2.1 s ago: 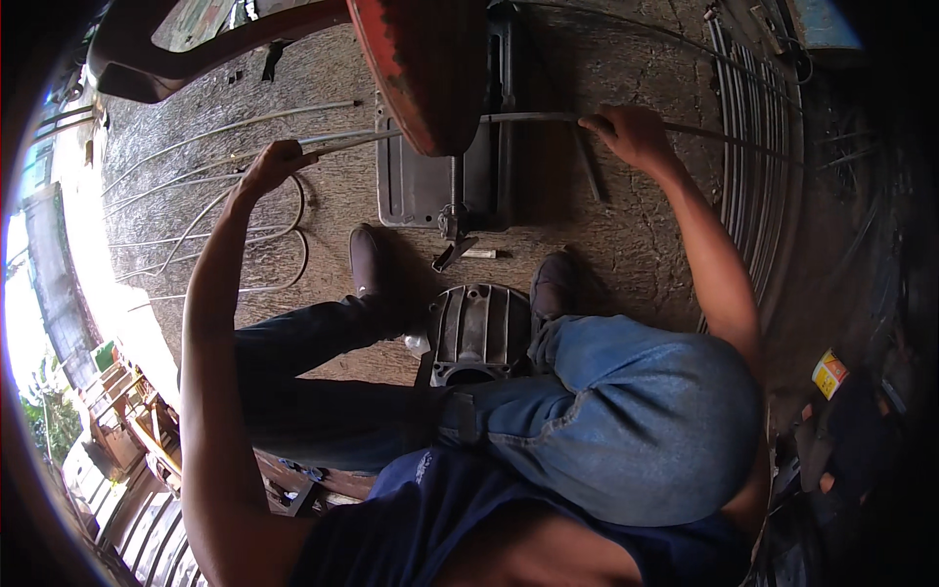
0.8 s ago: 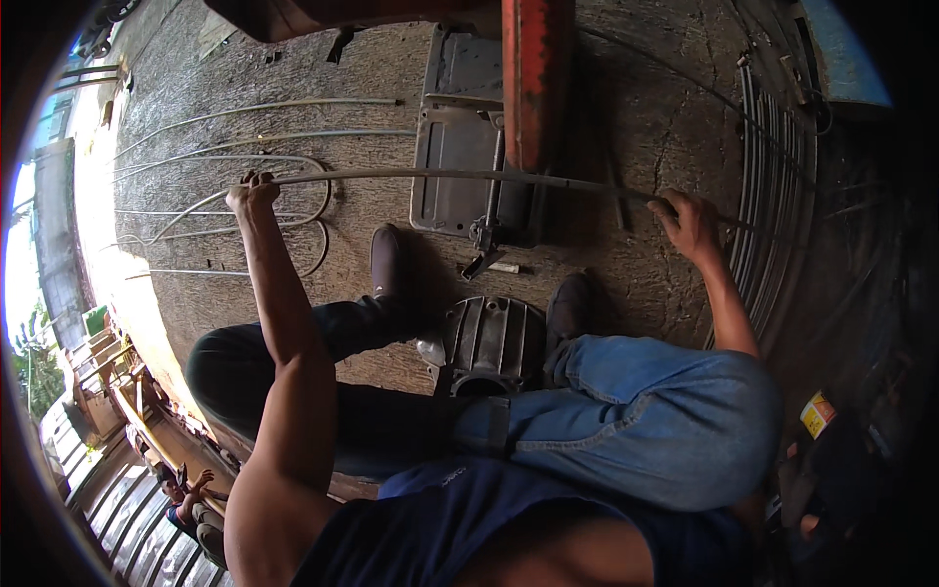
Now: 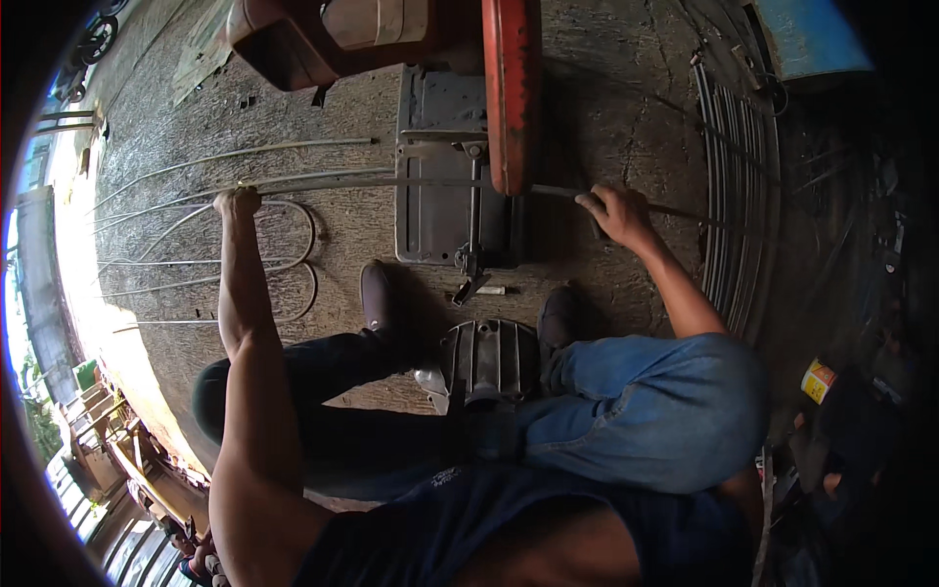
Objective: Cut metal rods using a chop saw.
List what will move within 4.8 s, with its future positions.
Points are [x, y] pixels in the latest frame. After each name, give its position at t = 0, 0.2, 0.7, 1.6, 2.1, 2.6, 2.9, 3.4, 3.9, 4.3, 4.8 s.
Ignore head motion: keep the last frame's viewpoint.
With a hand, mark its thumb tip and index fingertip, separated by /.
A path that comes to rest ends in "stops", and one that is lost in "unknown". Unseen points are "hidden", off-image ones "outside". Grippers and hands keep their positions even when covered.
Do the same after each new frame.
long bent metal rod: [481, 183] [489, 187] [496, 147] [496, 136] [496, 143] [540, 152] [522, 149] stops
left hand: [223, 192]/[227, 180] [252, 201]/[248, 203] [255, 180]/[254, 179] [269, 163]/[263, 168] [285, 165]/[279, 168] [279, 166]/[281, 166] [297, 159]/[290, 168] [295, 162]/[299, 155] [293, 164]/[288, 165] [320, 159]/[302, 176] [368, 162]/[364, 150]
right hand: [583, 196]/[601, 195] [565, 197]/[585, 196] [572, 159]/[593, 164] [590, 150]/[594, 144] [592, 161]/[597, 151] [581, 156]/[597, 154] [576, 157]/[594, 158] [569, 156]/[587, 156] [571, 154]/[590, 157] [574, 156]/[587, 149] [553, 145]/[546, 150]

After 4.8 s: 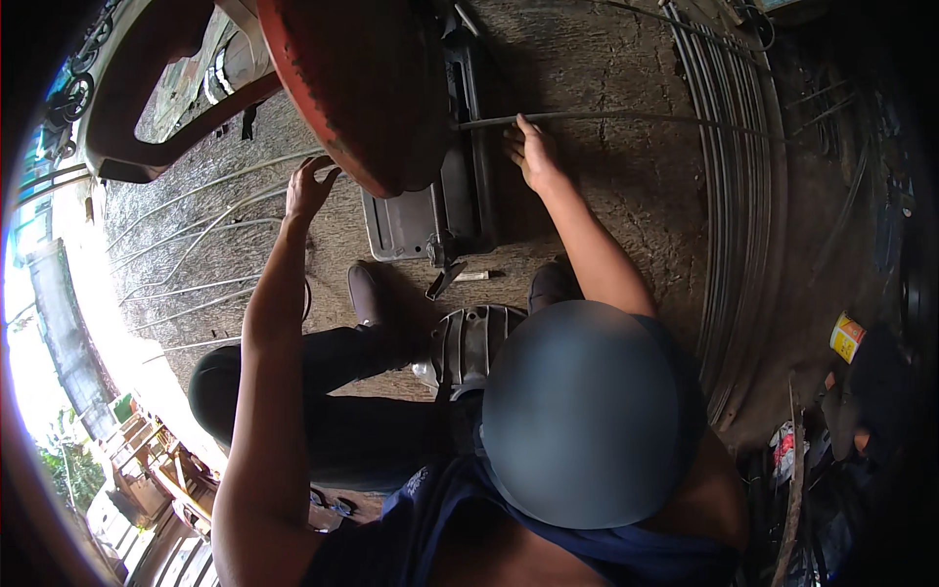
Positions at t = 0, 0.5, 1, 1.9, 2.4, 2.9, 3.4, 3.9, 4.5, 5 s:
red chop saw head with handle: [330, 73] [330, 73] [330, 73] [326, 70] [360, 134] [373, 146] [381, 158] [381, 164] [380, 150] [355, 145]
left hand: [334, 168]/[328, 157] [324, 170]/[322, 170] [329, 165]/[329, 165] outside [266, 87]/[281, 81] [271, 154]/[284, 138] [295, 195]/[300, 173] [306, 210]/[308, 187] [299, 220]/[304, 193] [291, 238]/[277, 206]
right hand: [517, 115]/[513, 122] [504, 114]/[504, 119] [507, 112]/[505, 119] [665, 114]/[651, 114] [718, 45]/[695, 51] [466, 230]/[460, 230] [460, 241]/[452, 246] [455, 239]/[445, 242] [518, 125]/[518, 125] [497, 107]/[489, 116]

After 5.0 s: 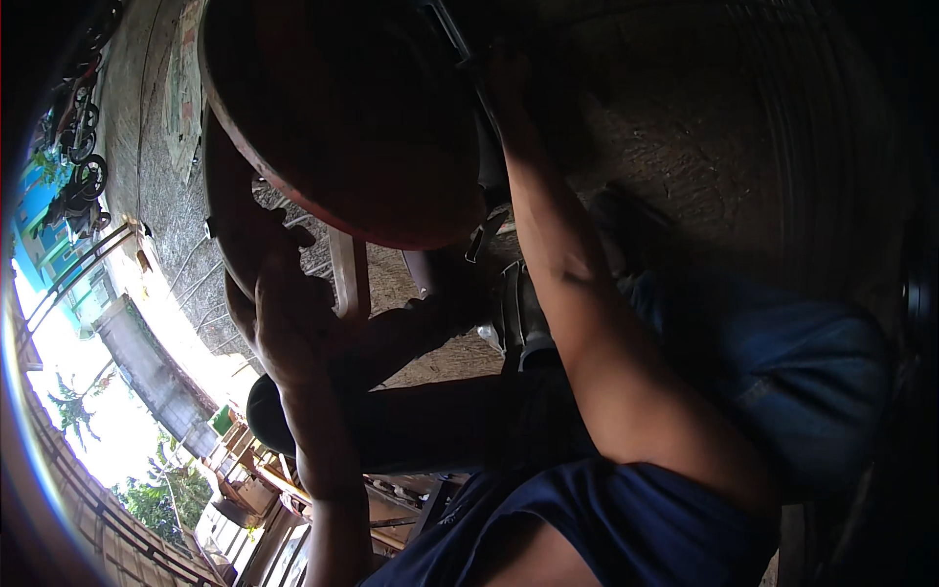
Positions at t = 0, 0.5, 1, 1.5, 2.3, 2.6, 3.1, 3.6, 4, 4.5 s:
long bent metal rod: [469, 60] [467, 60] [466, 60] [464, 58] [473, 54] [471, 59] [484, 77] [499, 99] [462, 61] [463, 56]
red chop saw head with handle: [323, 132] [321, 136] [320, 129] [319, 132] [322, 138] [326, 138] [376, 151] [368, 126] [316, 129] [307, 139]
left hand: [271, 256]/[259, 224] [269, 262]/[258, 230] [263, 237]/[222, 170] [267, 250]/[220, 190] [284, 273]/[247, 226] [283, 268]/[271, 226] [292, 220]/[295, 197] [296, 218]/[298, 197] [253, 247]/[258, 213] [240, 213]/[245, 183]
right hand: [493, 37]/[490, 50] [495, 40]/[489, 55] [522, 17]/[505, 26] [523, 17]/[511, 36] [520, 23]/[512, 40] [512, 20]/[500, 27] [503, 195]/[514, 172] [545, 57]/[535, 50] [522, 15]/[497, 15] [532, 20]/[509, 31]

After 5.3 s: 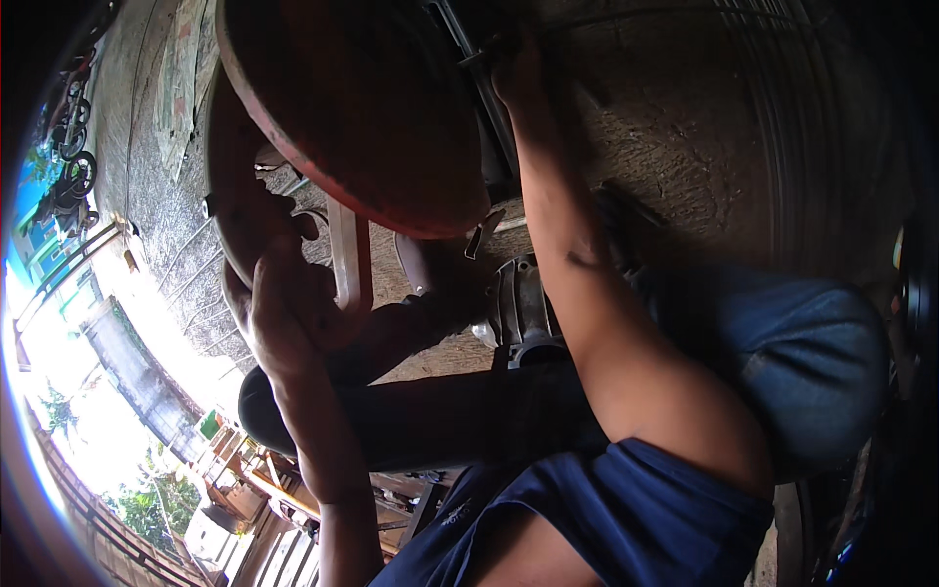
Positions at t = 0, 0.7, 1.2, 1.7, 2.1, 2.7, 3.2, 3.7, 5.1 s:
long bent metal rod: [472, 57] [482, 59] [489, 64] [497, 69] stops
red chop saw head with handle: [330, 125] [337, 125] [373, 186] [366, 154] [367, 158] [362, 145] [368, 139] [364, 155] [372, 152]
metal vise crank handle: [483, 235] [483, 235] [491, 229] [481, 232] [482, 225] [476, 219] [475, 217] [486, 220] [484, 216]
left hand: [273, 233]/[269, 204] [286, 244]/[288, 216] [319, 209]/[320, 193] [326, 169]/[324, 155] [319, 186]/[321, 174] [305, 193]/[311, 187] [303, 188]/[312, 182] [306, 197]/[315, 190] [303, 205]/[315, 198]
right hand: [525, 25]/[501, 24] [490, 40]/[486, 29] [518, 206]/[526, 180] [479, 197]/[498, 197] [517, 184]/[493, 189] [463, 207]/[489, 193] [493, 191]/[475, 197] [475, 209]/[490, 199] [472, 217]/[480, 207]

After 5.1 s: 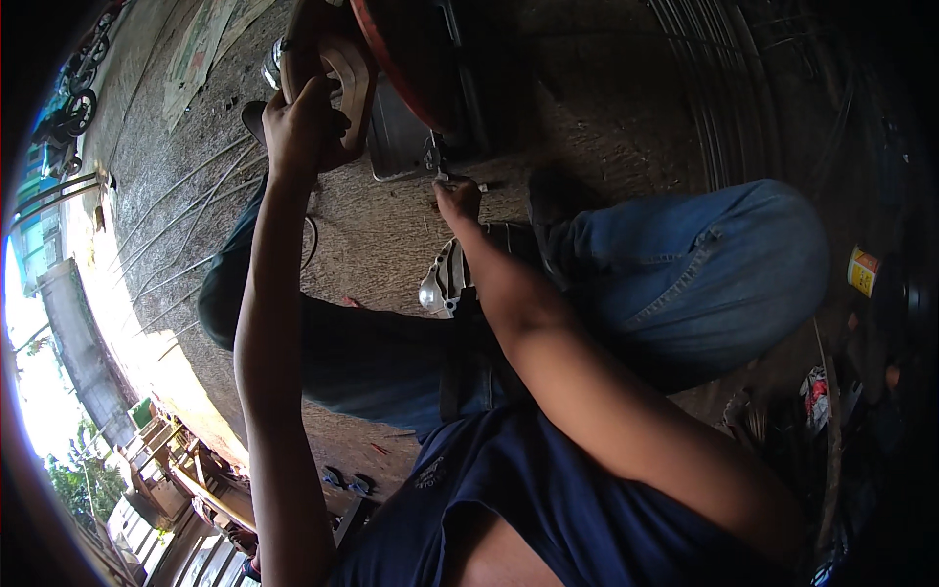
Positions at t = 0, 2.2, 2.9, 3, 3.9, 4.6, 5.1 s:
red chop saw head with handle: [381, 62] [386, 77] [379, 46] [374, 32] [354, 16] [359, 31] [363, 40]
metal vise crank handle: [445, 179] [442, 179] [427, 190] stops
left hand: [323, 80]/[327, 90] [332, 79]/[331, 89] [329, 72]/[330, 85] [314, 51]/[320, 61] [281, 20]/[281, 26] [309, 66]/[314, 71] [326, 83]/[328, 94]
right hand: [433, 187]/[442, 181] [494, 145]/[502, 150] [515, 77]/[528, 77] [459, 35]/[485, 21] [333, 15]/outside [319, 24]/outside [348, 35]/outside

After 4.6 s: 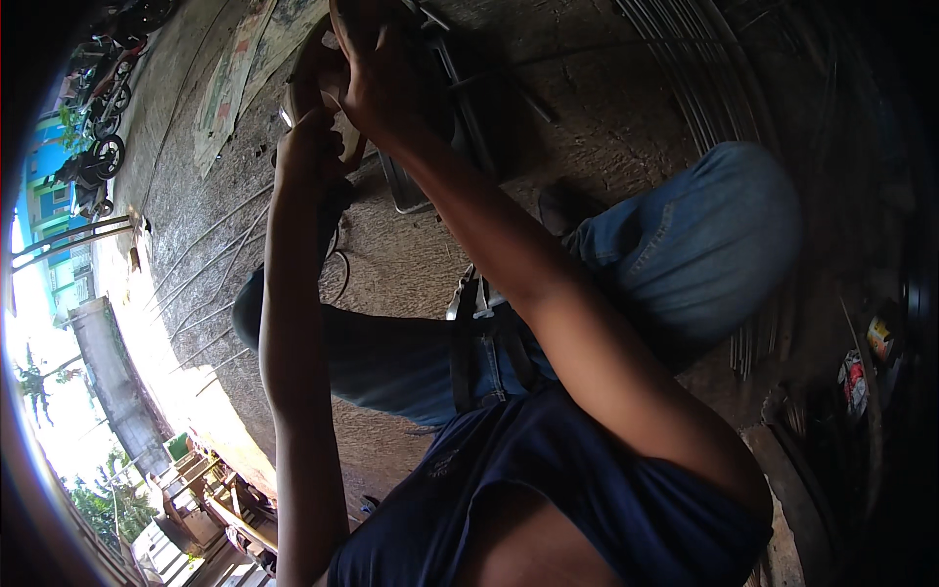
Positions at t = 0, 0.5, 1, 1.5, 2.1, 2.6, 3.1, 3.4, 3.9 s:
red chop saw head with handle: [364, 81] [368, 88] [372, 84] [370, 83] [370, 87] [371, 89] [362, 100] stops
left hand: [326, 113]/[331, 118] [342, 127]/[345, 136] [348, 132]/[353, 141] [351, 130]/[354, 138] [352, 131]/[355, 143] [355, 131]/[356, 140] [359, 128]/[358, 136] [361, 126]/[361, 136] [361, 127]/[365, 139]
right hand: [330, 78]/[351, 34] [355, 86]/[354, 32] [360, 89]/[353, 40] [366, 85]/[353, 43] [367, 86]/[354, 42] [367, 88]/[357, 38] [326, 83]/[326, 19] [323, 83]/[320, 22] [337, 79]/[330, 23]

